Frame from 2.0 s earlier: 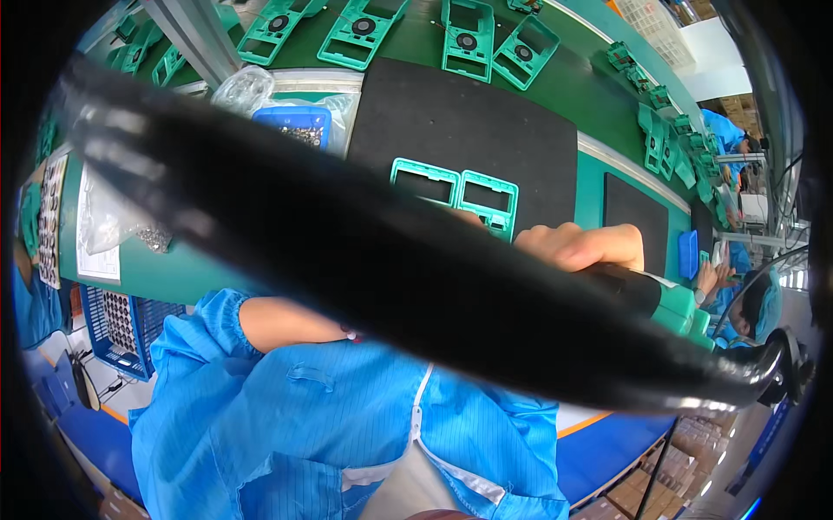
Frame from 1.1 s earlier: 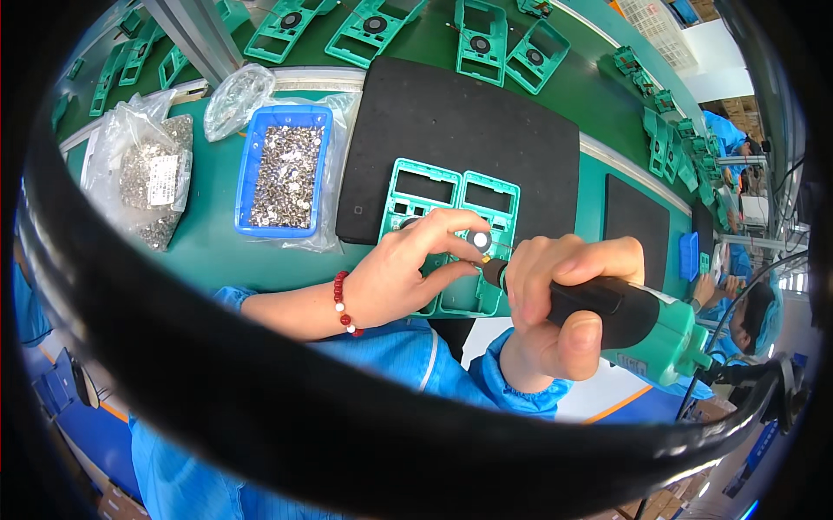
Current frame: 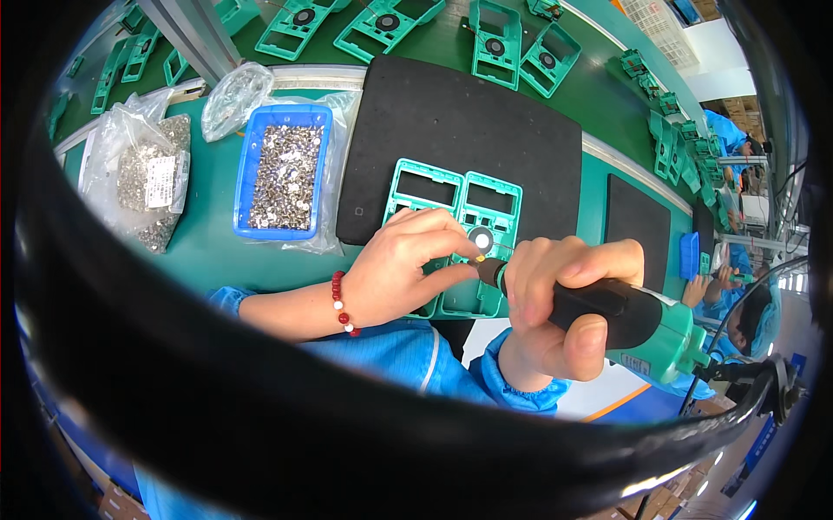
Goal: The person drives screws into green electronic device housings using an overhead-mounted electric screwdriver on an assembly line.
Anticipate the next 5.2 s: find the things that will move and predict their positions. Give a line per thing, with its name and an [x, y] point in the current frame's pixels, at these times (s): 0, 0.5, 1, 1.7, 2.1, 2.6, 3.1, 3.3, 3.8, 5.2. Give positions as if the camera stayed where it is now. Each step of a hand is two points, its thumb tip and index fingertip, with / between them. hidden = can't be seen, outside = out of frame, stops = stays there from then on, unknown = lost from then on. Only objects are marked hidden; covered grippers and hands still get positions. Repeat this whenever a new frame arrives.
green and black electric screwdriver: [612, 315] [611, 318] [607, 315] [608, 308] [613, 306] [612, 306] [588, 243] [579, 228] [558, 219] [605, 266]
left hand: [467, 278]/[471, 258] [465, 274]/[462, 258] [462, 273]/[466, 259] [461, 270]/[474, 247] [462, 267]/[483, 235] [467, 270]/[489, 234] [458, 322]/[464, 281] [455, 317]/[467, 267] [459, 314]/[469, 269] [297, 162]/[294, 152]
right hand: [581, 366]/[583, 271] [585, 375]/[584, 272] [554, 365]/[574, 271] [589, 338]/[571, 254] [573, 365]/[582, 265] [560, 366]/[578, 267] [549, 231]/[549, 197] [538, 206]/[539, 185] [507, 203]/[517, 182] [619, 270]/[619, 188]

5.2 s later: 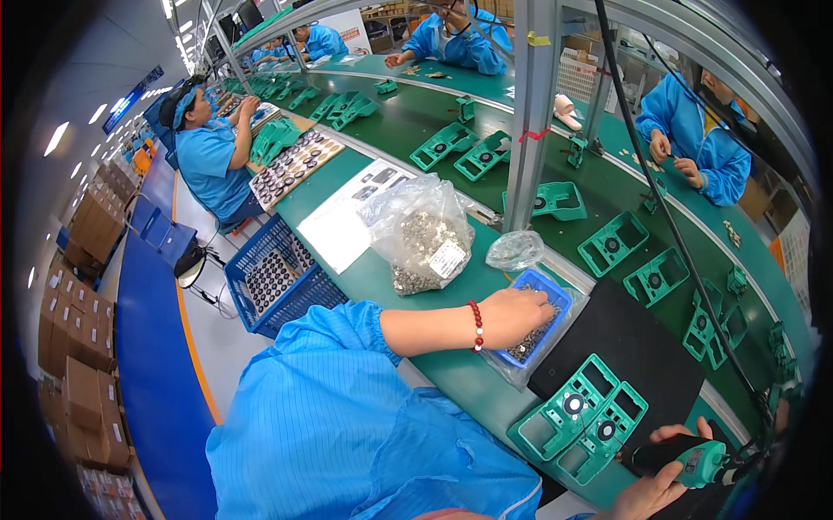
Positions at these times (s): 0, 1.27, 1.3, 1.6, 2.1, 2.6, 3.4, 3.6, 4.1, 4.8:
green and black electric screwdriver: [677, 460] [689, 455] [689, 453] [681, 456] [669, 456] [674, 447] [675, 422] [677, 418] [684, 480] [672, 465]
left hand: [534, 329]/[536, 321] [582, 443]/[598, 434] [579, 443]/[595, 434] [583, 446]/[606, 439] [589, 445]/[609, 434] [573, 458]/[598, 432] [563, 462]/[598, 434] [565, 459]/[598, 432] [558, 340]/[568, 334] [555, 350]/[555, 343]
right hand: [682, 458]/[703, 421] [667, 476]/[668, 435] [668, 478]/[664, 434] [669, 459]/[668, 442] [646, 486]/[666, 438] [666, 440]/[674, 420] [675, 409]/[669, 400] [665, 403]/[671, 397] [685, 469]/[695, 455] [679, 464]/[679, 440]

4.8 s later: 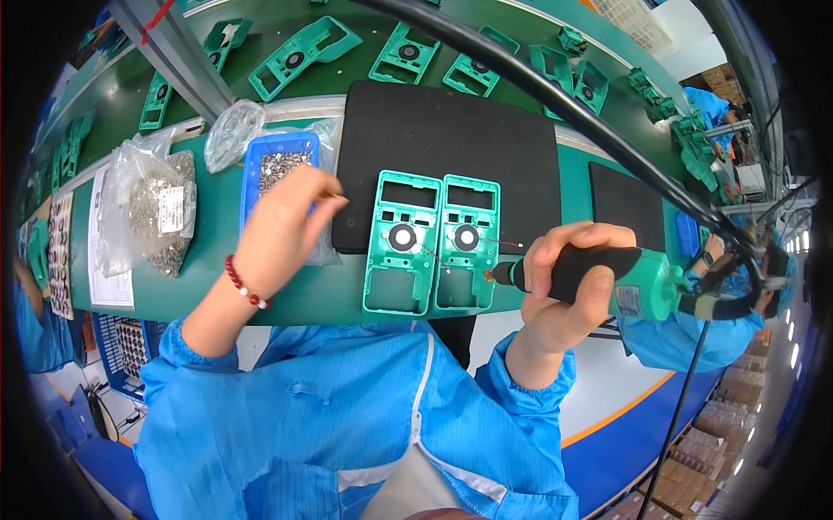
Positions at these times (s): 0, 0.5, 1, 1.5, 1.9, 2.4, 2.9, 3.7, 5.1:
green and black electric screwdriver: [599, 277] [582, 274] [553, 269] [495, 284] [543, 236] [527, 229] [520, 223] [589, 225] [585, 161]
green plastic housing with speaker: [402, 239] [402, 239] [402, 239] [402, 239] [402, 239] [402, 239] [402, 239] [380, 235] [457, 28]
green plastic housing with speaker: [466, 239] [466, 239] [466, 239] [466, 239] [466, 239] [466, 239] [466, 239] [449, 242] [477, 34]
green plastic housing with speaker: [407, 52] [407, 52] [407, 52] [407, 52] [407, 52] [407, 52] [407, 52] [407, 52] [543, 56]
green plastic housing with speaker: [479, 64] [479, 64] [479, 64] [479, 64] [479, 64] [479, 64] [479, 64] [479, 64] [550, 88]
left hand: [337, 206]/[332, 200] [430, 280]/[432, 267] [430, 285]/[429, 268] [426, 287]/[435, 266] [435, 307]/[447, 255] [438, 307]/[445, 250] [437, 305]/[444, 249] [422, 323]/[436, 279] [447, 38]/[435, 30]
right hand: [612, 277]/[585, 234] [596, 315]/[555, 236] [575, 326]/[536, 234] [517, 371]/[513, 255] [576, 231]/[543, 204] [547, 223]/[525, 203] [527, 216]/[517, 200] [534, 262]/[538, 161] [569, 49]/[577, 58]

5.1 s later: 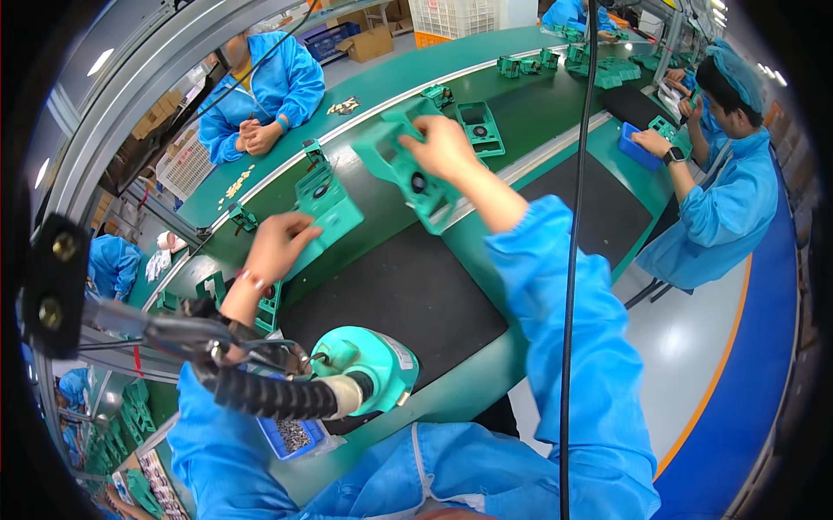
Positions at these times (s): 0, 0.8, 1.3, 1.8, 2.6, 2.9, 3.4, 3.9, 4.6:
green and black electric screwdriver: [364, 370] [364, 370] [364, 370] [364, 370] [276, 407] [281, 438] [302, 446] [278, 462] [273, 465]
green plastic housing with speaker: [316, 218] [302, 260] stops
green plastic housing with speaker: [335, 204] [331, 226] stops
green plastic housing with speaker: [397, 162] [402, 381] [357, 406] [359, 410] [359, 410] [366, 406] [363, 405] stops
green plastic housing with speaker: [424, 182] [453, 376] [393, 388] stops
left hand: [318, 231]/[308, 229] [279, 484]/[290, 478] unknown
right hand: [402, 141]/[417, 137] [448, 418]/[442, 409] [416, 436]/[407, 430] [413, 454]/[389, 466] [289, 364]/[299, 289] [326, 423]/[327, 351] [340, 433]/[359, 367] [332, 475]/[334, 421] [327, 482]/[323, 438]

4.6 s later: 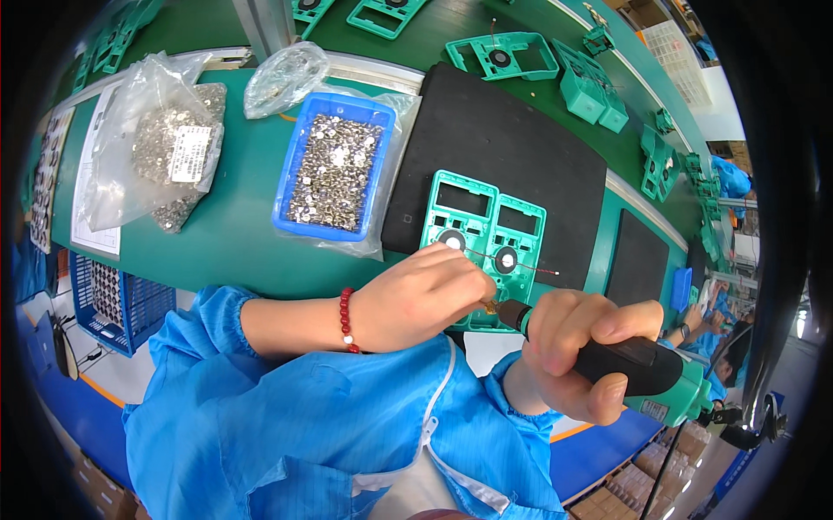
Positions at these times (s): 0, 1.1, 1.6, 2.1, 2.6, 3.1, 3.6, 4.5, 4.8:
green and black electric screwdriver: [620, 360] [600, 322] [577, 298] [565, 284] [567, 275] [562, 269] [595, 346] [579, 350] [598, 303]
left hand: [471, 304]/[481, 297] [323, 159]/[332, 155] [344, 157]/[343, 148] [398, 234]/[414, 219] [439, 300]/[442, 290] [442, 299]/[443, 291] [450, 284]/[451, 273] [448, 295]/[460, 283] [360, 179]/[369, 158]
right hand: [616, 401]/[614, 329] [607, 329]/[599, 279] [571, 302]/[563, 253] [557, 292]/[544, 239] [544, 284]/[535, 239] [536, 265]/[530, 228] [571, 396]/[591, 305] [525, 398]/[555, 310] [589, 320]/[584, 257]

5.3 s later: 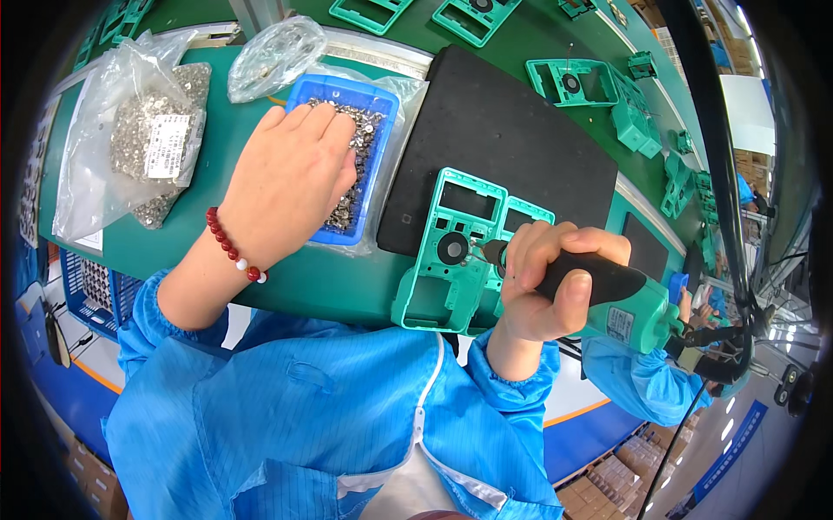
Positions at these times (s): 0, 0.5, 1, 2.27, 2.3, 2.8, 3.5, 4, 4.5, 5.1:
green and black electric screwdriver: [594, 287] [588, 276] [591, 269] [597, 414] [596, 413] [591, 413] stops
left hand: [344, 154]/[341, 146] [429, 300]/[440, 281] [430, 298]/[440, 280] [442, 305]/[439, 291] [442, 307]/[439, 292] [435, 305]/[442, 291] [434, 311]/[435, 291] [431, 304]/[444, 292] [435, 304]/[450, 295] [441, 304]/[455, 297]
right hand: [584, 286]/[575, 233] [559, 269]/[557, 230] [540, 245]/[562, 215] [589, 486]/[606, 374] [585, 487]/[605, 377] [573, 489]/[597, 383] [545, 484]/[573, 384] [550, 475]/[579, 382] [572, 495]/[575, 386] [560, 486]/[582, 389]

